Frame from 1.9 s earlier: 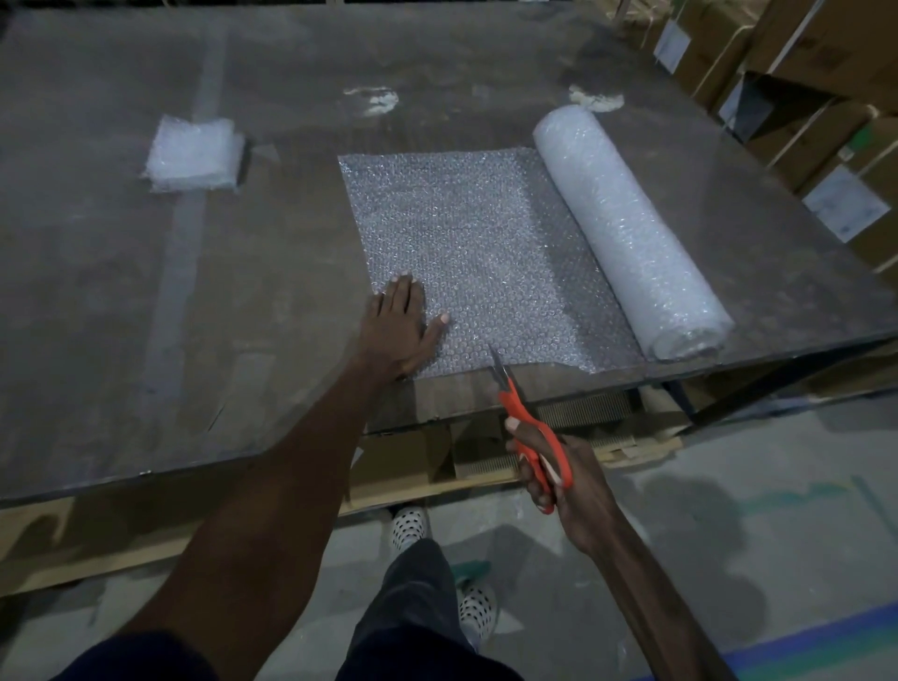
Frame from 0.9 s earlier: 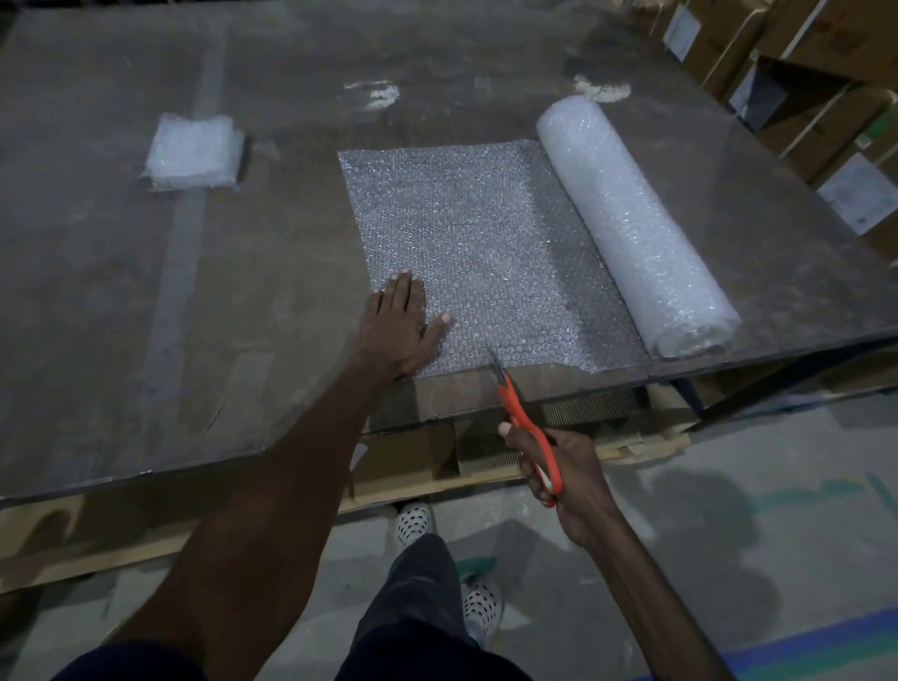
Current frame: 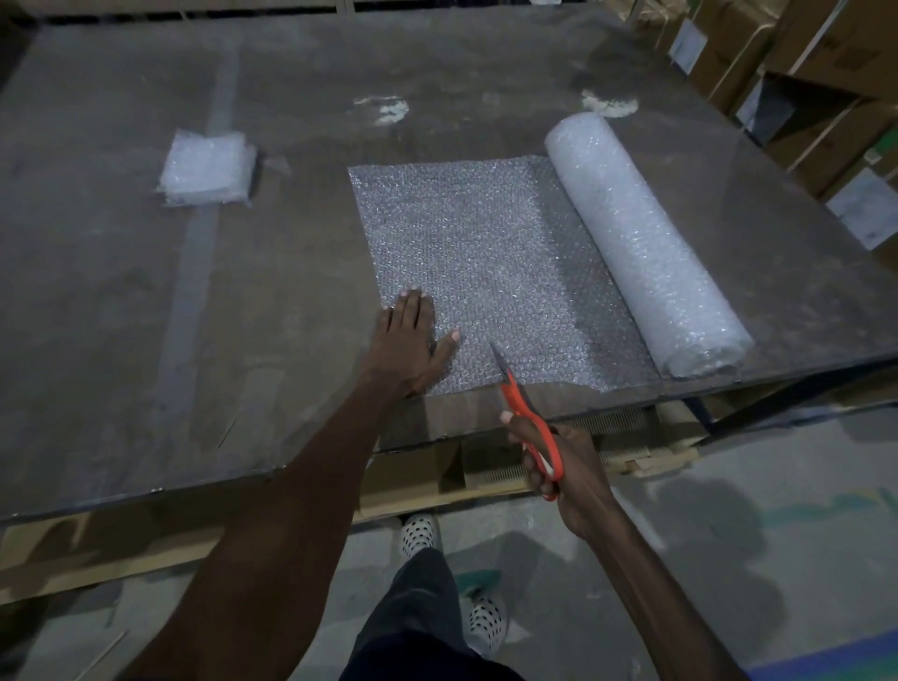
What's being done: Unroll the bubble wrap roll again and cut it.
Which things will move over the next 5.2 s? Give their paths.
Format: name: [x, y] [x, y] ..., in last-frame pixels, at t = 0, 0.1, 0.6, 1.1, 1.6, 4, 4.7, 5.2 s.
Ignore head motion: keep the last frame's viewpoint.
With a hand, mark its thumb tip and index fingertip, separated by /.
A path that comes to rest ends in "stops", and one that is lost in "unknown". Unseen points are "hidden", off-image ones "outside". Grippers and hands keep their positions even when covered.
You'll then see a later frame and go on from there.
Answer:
orange-handled scissors: [523, 411] [521, 407] [517, 397] [515, 388] [511, 379] hidden hidden [479, 309]
left hand: [453, 332]/[423, 297] [453, 333]/[423, 297] [453, 333]/[423, 297] [454, 333]/[423, 297] [454, 333]/[423, 297] [443, 284]/[422, 255] stops
right hand: [506, 418]/[508, 439] [502, 412]/[505, 431] [498, 397]/[497, 406] [494, 391]/[501, 412] [490, 384]/[502, 406] unknown

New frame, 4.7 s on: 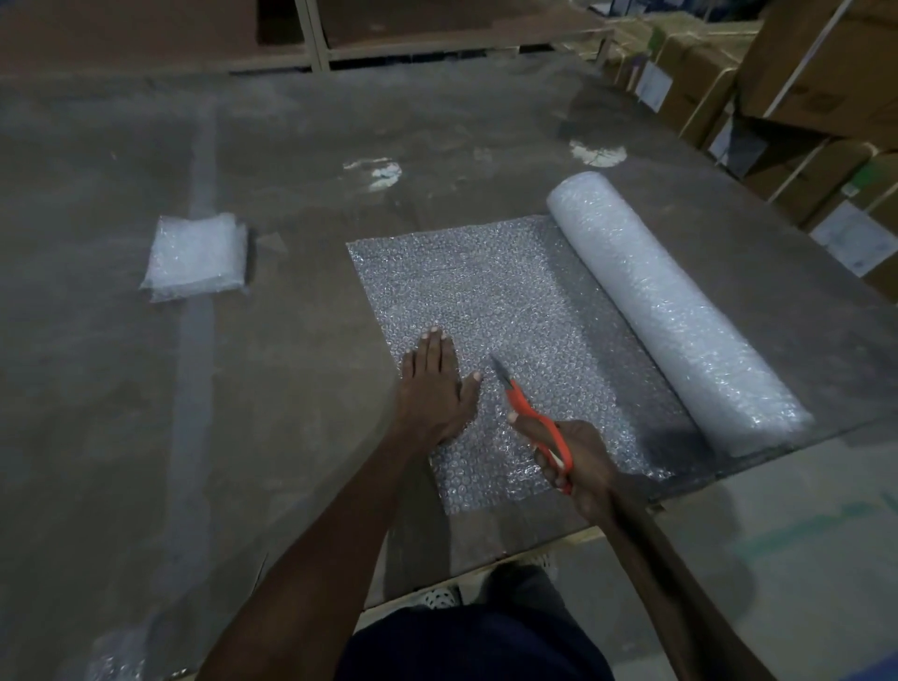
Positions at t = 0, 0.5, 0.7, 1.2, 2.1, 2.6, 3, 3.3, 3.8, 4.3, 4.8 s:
orange-handled scissors: hidden [526, 406] [521, 396] [517, 387] [514, 380] [511, 368] [506, 355] [503, 354] [495, 348] [489, 334] [485, 328]
left hand: [474, 372]/[443, 336] [474, 372]/[443, 337] [475, 371]/[444, 337] [474, 371]/[443, 336] [453, 347]/[423, 318] [444, 326]/[415, 295] stops

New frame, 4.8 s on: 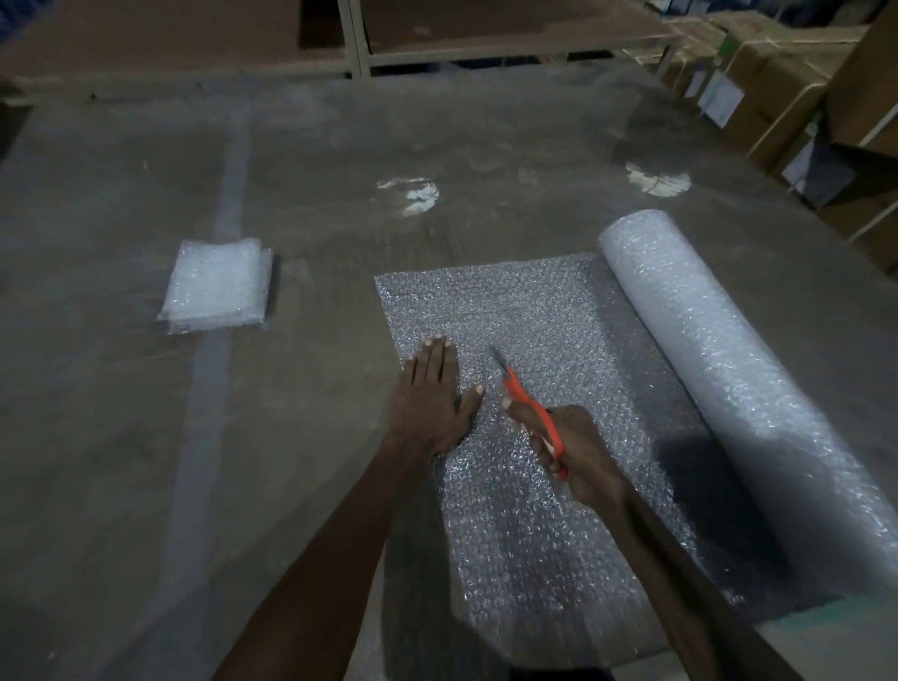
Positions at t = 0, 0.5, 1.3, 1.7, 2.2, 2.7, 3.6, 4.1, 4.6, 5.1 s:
orange-handled scissors: [525, 402] [521, 393] [514, 379] [508, 368] [505, 358] [500, 349] [490, 326] [486, 315] [482, 306] [477, 296]
left hand: [477, 384]/[447, 343] [476, 384]/[447, 343] [475, 385]/[447, 343] [476, 386]/[447, 346] [460, 333]/[434, 298] [454, 334]/[429, 300] [453, 332]/[428, 300] [454, 332]/[429, 299] [444, 302]/[419, 273] [439, 303]/[417, 274]
right hand: [504, 408]/[518, 439] [499, 399]/[516, 429] [493, 387]/[506, 412] [489, 370]/[503, 398] [486, 367]/[500, 396] [483, 363]/[497, 386] [473, 334]/[487, 361] [469, 324]/[482, 349] [467, 315]/[480, 342] [462, 307]/[476, 331]

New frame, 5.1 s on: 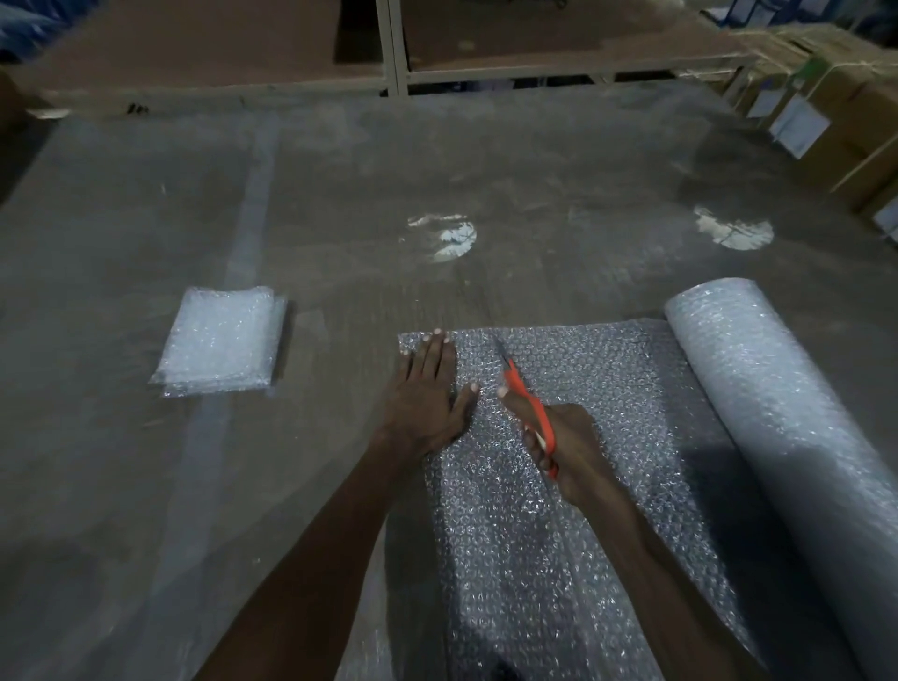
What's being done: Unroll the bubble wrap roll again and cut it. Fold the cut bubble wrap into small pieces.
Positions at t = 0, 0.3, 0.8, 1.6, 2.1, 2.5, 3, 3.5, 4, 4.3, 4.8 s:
orange-handled scissors: [522, 392] [520, 387] [516, 377] [514, 374] [566, 432] [575, 454] [584, 476] stops
bubble wrap strip: hidden hidden hidden [503, 525] [505, 567] [526, 602] [476, 587] [432, 613] [395, 671] outside outside
left hand: [471, 381]/[447, 339] [471, 382]/[447, 338] [471, 382]/[446, 339] [472, 379]/[446, 338] [479, 491]/[457, 427] [550, 643]/[511, 536] [498, 637]/[467, 558] outside/[425, 597] outside/[375, 663] outside/[375, 663] outside
right hand: [502, 397]/[517, 430] [500, 397]/[517, 427] [494, 381]/[507, 415] [495, 385]/[506, 407] [569, 469]/[576, 458] [587, 507]/[601, 505] [569, 569]/[567, 537] outside/[459, 608] outside/[440, 671] outside outside

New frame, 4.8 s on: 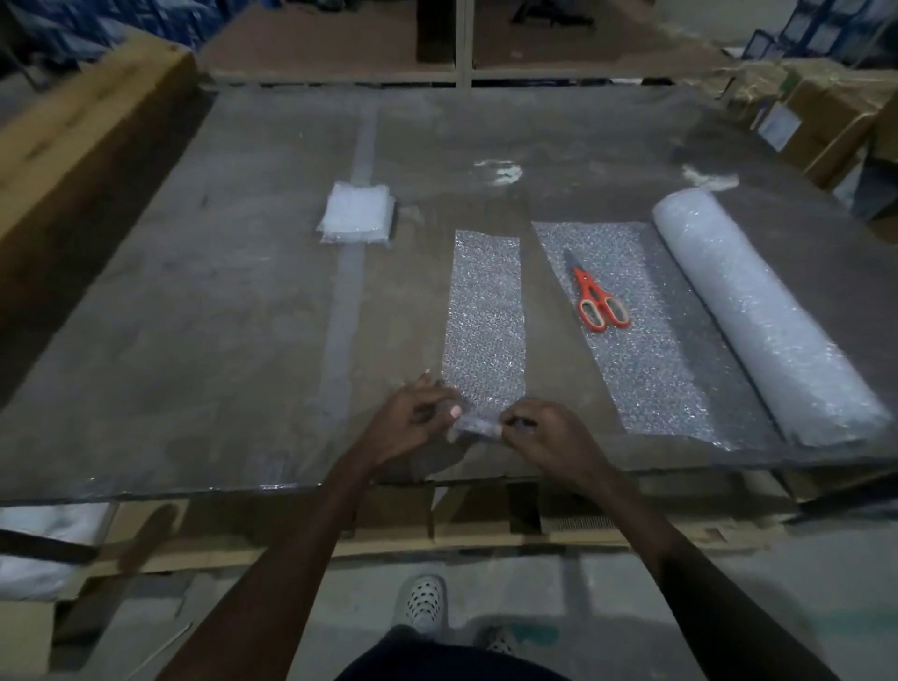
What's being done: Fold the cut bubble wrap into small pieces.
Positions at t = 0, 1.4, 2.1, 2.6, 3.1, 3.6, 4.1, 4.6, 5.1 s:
bubble wrap strip: [484, 334] [484, 283] [480, 267] [482, 275] [479, 272] [479, 280] [482, 278] [486, 282] [492, 284]
left hand: [458, 408]/[459, 390] [456, 238]/[456, 240] [463, 260]/[469, 258] [462, 288]/[463, 271] [454, 290]/[457, 270] [456, 288]/[464, 291] [458, 274]/[453, 281] [461, 263]/[459, 250] [471, 270]/[471, 271]
right hand: [496, 429]/[496, 430] [514, 243]/[517, 239] [491, 265]/[493, 256] [476, 297]/[489, 280] [484, 302]/[491, 289] [500, 302]/[499, 305] [507, 275]/[511, 274] [510, 271]/[515, 265] [525, 271]/[531, 268]

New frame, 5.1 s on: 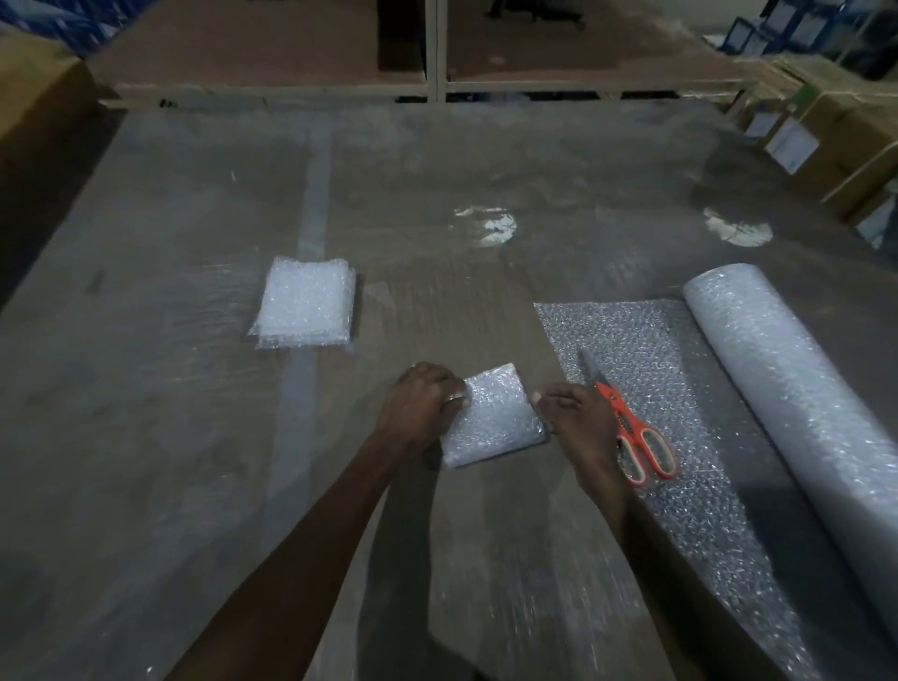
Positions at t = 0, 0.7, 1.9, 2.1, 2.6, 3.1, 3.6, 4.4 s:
bubble wrap strip: [491, 416] [494, 432] [381, 321] [361, 302] [305, 278] [300, 289] [301, 299] [306, 294]
left hand: [462, 398]/[461, 392] [459, 441]/[453, 442] [359, 335]/[382, 334] [327, 320]/[333, 317] [271, 280]/[263, 282] [268, 284]/[259, 281] [280, 297]/[288, 277] [332, 362]/[335, 327]
right hand: [535, 398]/[543, 395] [509, 426]/[519, 428] [383, 308]/[389, 304] [367, 292]/[372, 290] [325, 279]/[337, 278] [319, 273]/[340, 273] [297, 294]/[317, 271] [368, 347]/[393, 308]

